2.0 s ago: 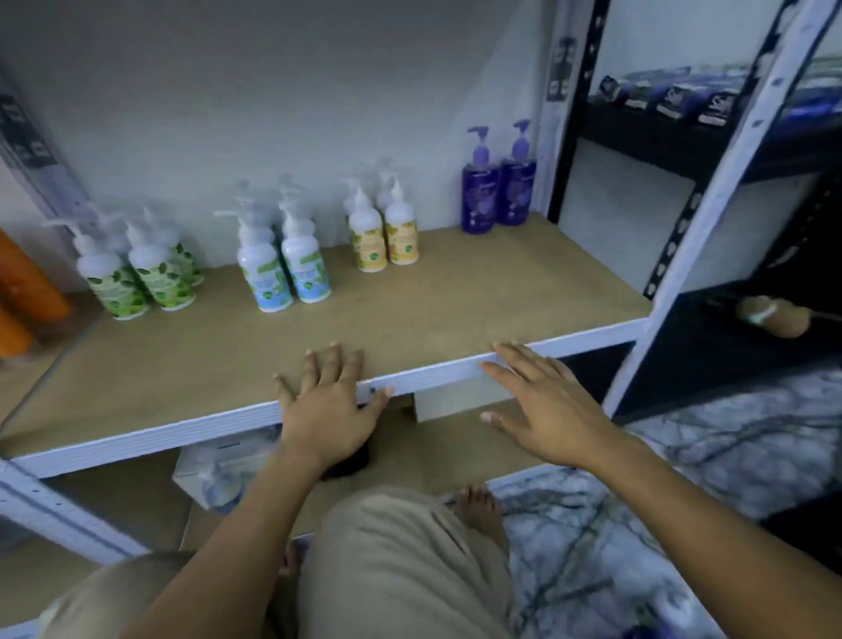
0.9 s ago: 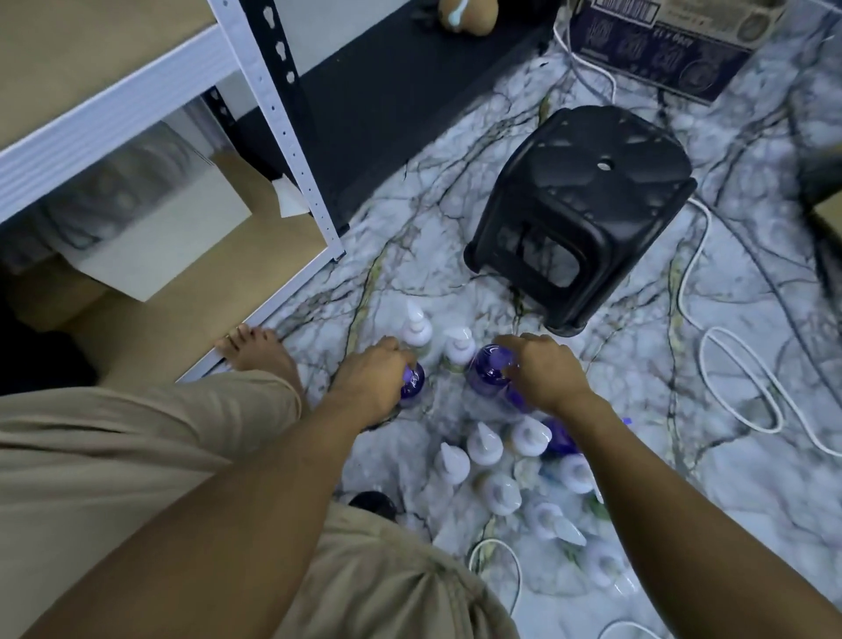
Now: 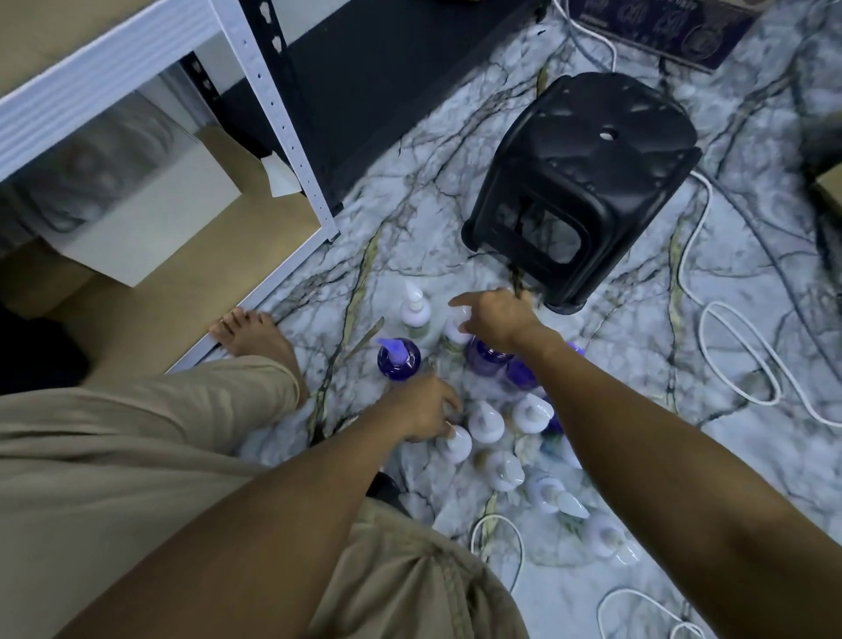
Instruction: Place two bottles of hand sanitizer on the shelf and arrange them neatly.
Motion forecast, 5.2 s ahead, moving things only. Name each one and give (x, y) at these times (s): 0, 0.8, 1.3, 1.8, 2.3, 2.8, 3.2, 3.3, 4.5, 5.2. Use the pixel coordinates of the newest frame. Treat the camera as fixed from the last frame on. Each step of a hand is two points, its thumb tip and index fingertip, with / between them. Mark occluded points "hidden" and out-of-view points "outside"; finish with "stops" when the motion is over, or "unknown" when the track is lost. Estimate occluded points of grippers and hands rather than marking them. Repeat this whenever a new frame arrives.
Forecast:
white pump bottle with orange label: (454, 444) (431, 390) (190, 249) outside outside outside outside outside outside outside
white pump bottle with green label: (458, 329) (456, 325) (237, 124) outside outside outside outside stops
left hand: (453, 435)/(459, 411) (438, 403)/(432, 375) (130, 218)/(131, 158) outside outside outside outside outside outside outside
right hand: (460, 323)/(451, 301) (448, 296)/(444, 289) outside outside outside outside outside outside outside outside

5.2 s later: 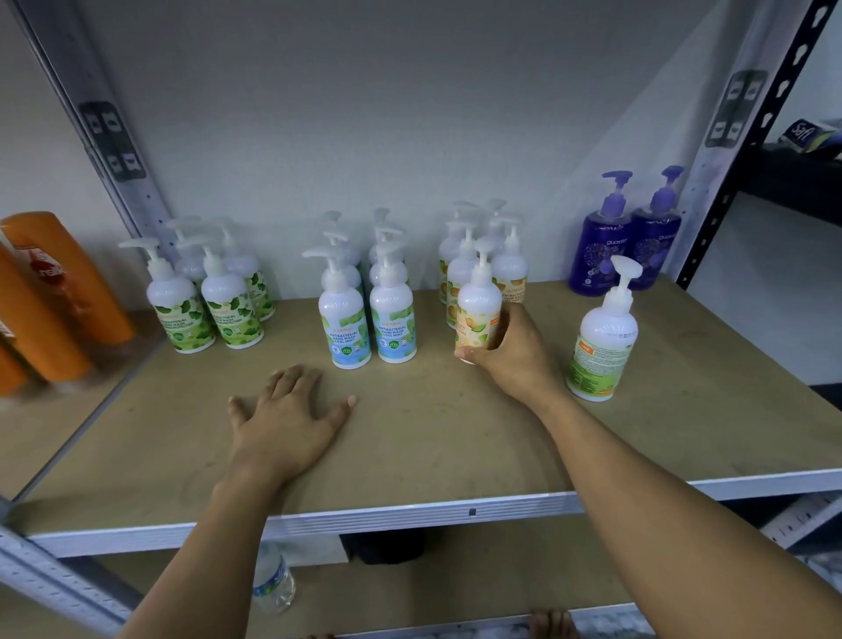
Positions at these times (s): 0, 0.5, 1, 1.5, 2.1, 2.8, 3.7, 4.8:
white pump bottle with green label: (604, 347) (604, 347) (604, 347) (604, 347) (604, 347) (604, 347) (604, 347) (344, 367)
left hand: (350, 392)/(318, 368) (349, 392)/(317, 367) (350, 392)/(317, 366) (351, 392)/(317, 367) (349, 391)/(317, 367) (349, 392)/(317, 367) (337, 399)/(318, 382) (335, 406)/(325, 366)
right hand: (456, 351)/(490, 312) (467, 351)/(487, 312) (471, 349)/(483, 317) (462, 348)/(481, 317) (476, 348)/(482, 316) (477, 347)/(481, 315) (605, 392)/(635, 363) (357, 399)/(378, 357)

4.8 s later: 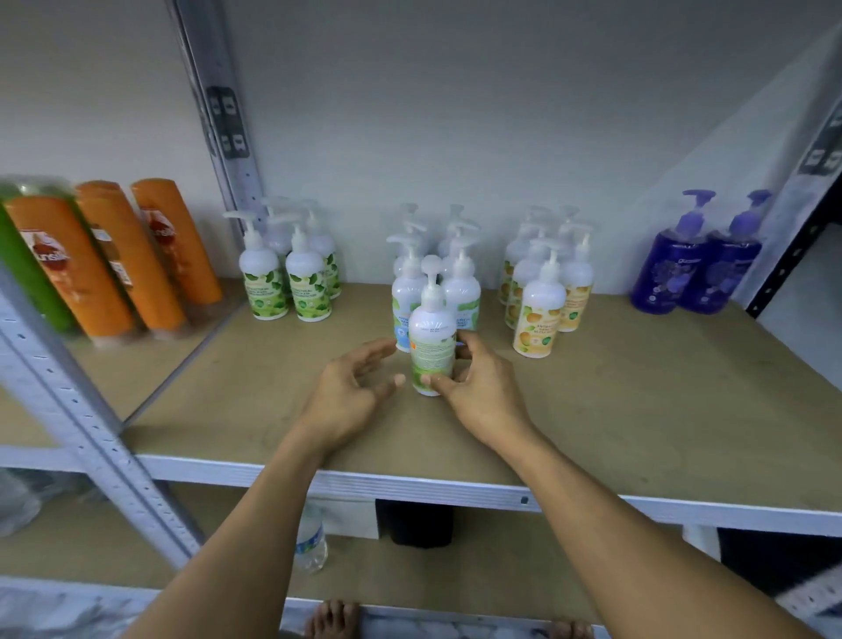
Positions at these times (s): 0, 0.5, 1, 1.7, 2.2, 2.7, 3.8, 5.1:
white pump bottle with green label: (432, 343) (377, 338) (375, 338) (242, 306) (238, 302) (232, 297) stops
left hand: (403, 382)/(396, 345) (376, 367)/(362, 330) (381, 372)/(370, 330) (252, 337)/(224, 305) (255, 336)/(229, 302) (261, 328)/(214, 301) (267, 332)/(218, 311) (261, 330)/(219, 309)
right hand: (422, 379)/(445, 343) (383, 379)/(388, 329) (410, 380)/(416, 350) (406, 380)/(410, 358) stops

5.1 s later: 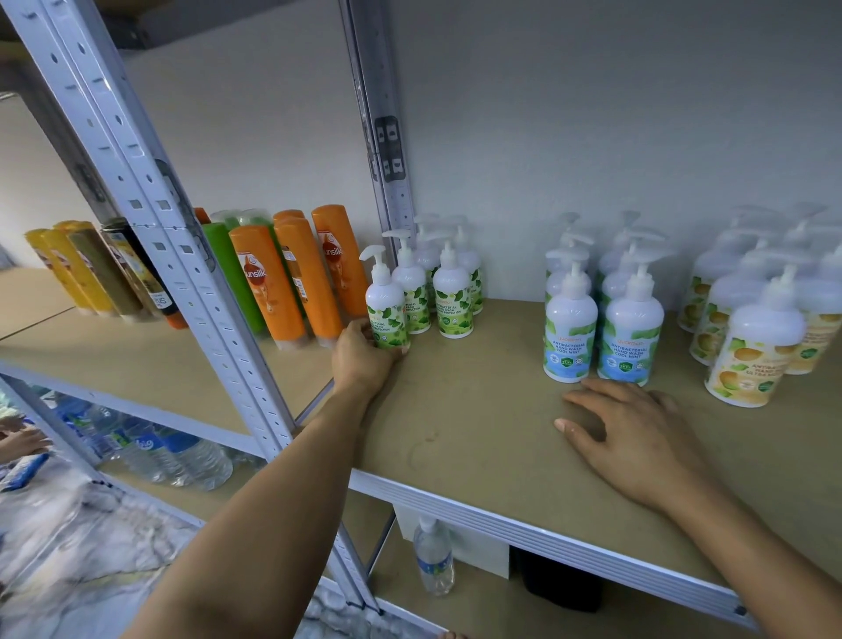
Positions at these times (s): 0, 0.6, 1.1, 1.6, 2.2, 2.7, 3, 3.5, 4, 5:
left hand: (408, 345)/(372, 322) (409, 344)/(374, 324) (411, 345)/(376, 325) (426, 376)/(385, 365) (685, 616)/(631, 498) unknown
right hand: (560, 418)/(564, 391) (561, 417)/(564, 390) (562, 418)/(565, 389) (579, 429)/(592, 400) outside unknown

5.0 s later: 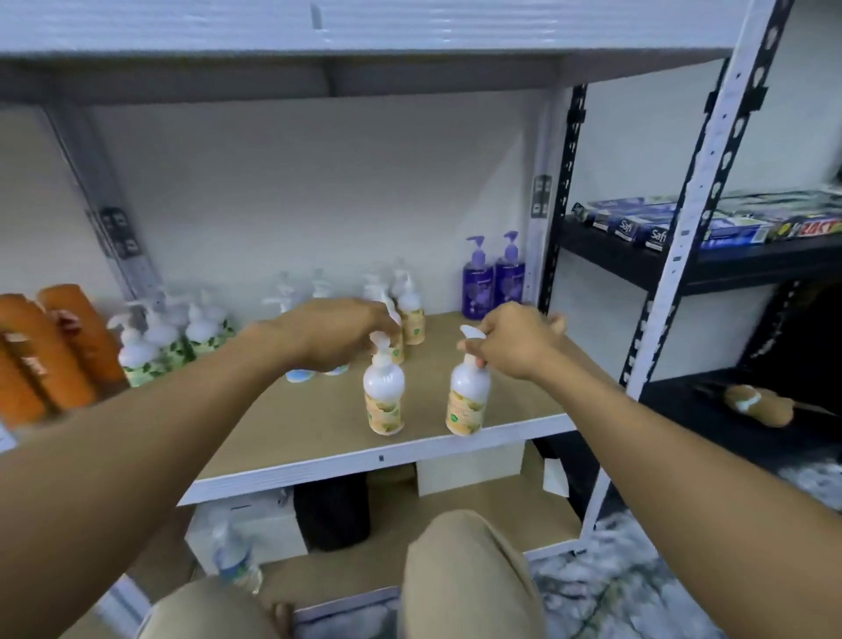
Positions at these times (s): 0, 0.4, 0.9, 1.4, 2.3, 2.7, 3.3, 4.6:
white pump bottle with orange label: (384, 394) (334, 373) (334, 371) (339, 372) stops
white pump bottle with orange label: (467, 394) (414, 365) (394, 362) (398, 361) (416, 331) stops
left hand: (380, 349)/(388, 351) (296, 323)/(338, 325) (312, 345)/(329, 309) (349, 394)/(331, 373) (297, 401)/(275, 387) stops
right hand: (461, 336)/(484, 354) (402, 302)/(430, 312) (383, 315)/(409, 331) (388, 391)/(408, 366) (411, 352)/(426, 338) (399, 354)/(432, 337) (418, 354)/(429, 334) (416, 352)/(426, 339)

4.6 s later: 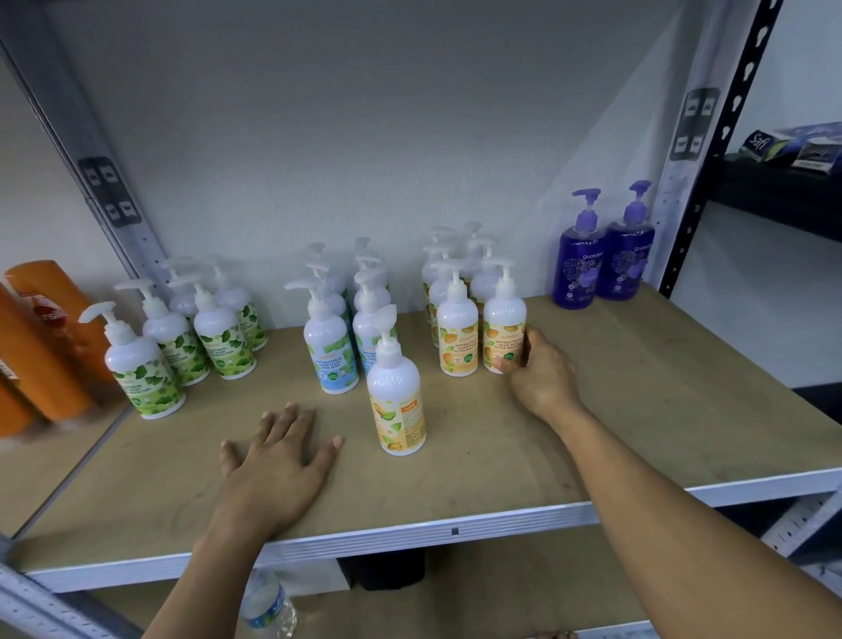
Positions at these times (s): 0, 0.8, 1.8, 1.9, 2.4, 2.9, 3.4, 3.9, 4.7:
white pump bottle with orange label: (396, 399) (396, 399) (541, 363) (540, 362) (530, 361) (527, 358) (533, 359) (530, 359) (525, 358)
left hand: (335, 433)/(310, 405) (335, 432)/(311, 406) (350, 436)/(325, 410) stops
right hand: (499, 360)/(513, 340) (418, 448)/(430, 384) (531, 404)/(545, 365) (530, 402)/(544, 363) (509, 403)/(547, 356) (494, 389)/(546, 357) (536, 399)/(548, 350) (516, 396)/(544, 360) (520, 397)/(533, 361)

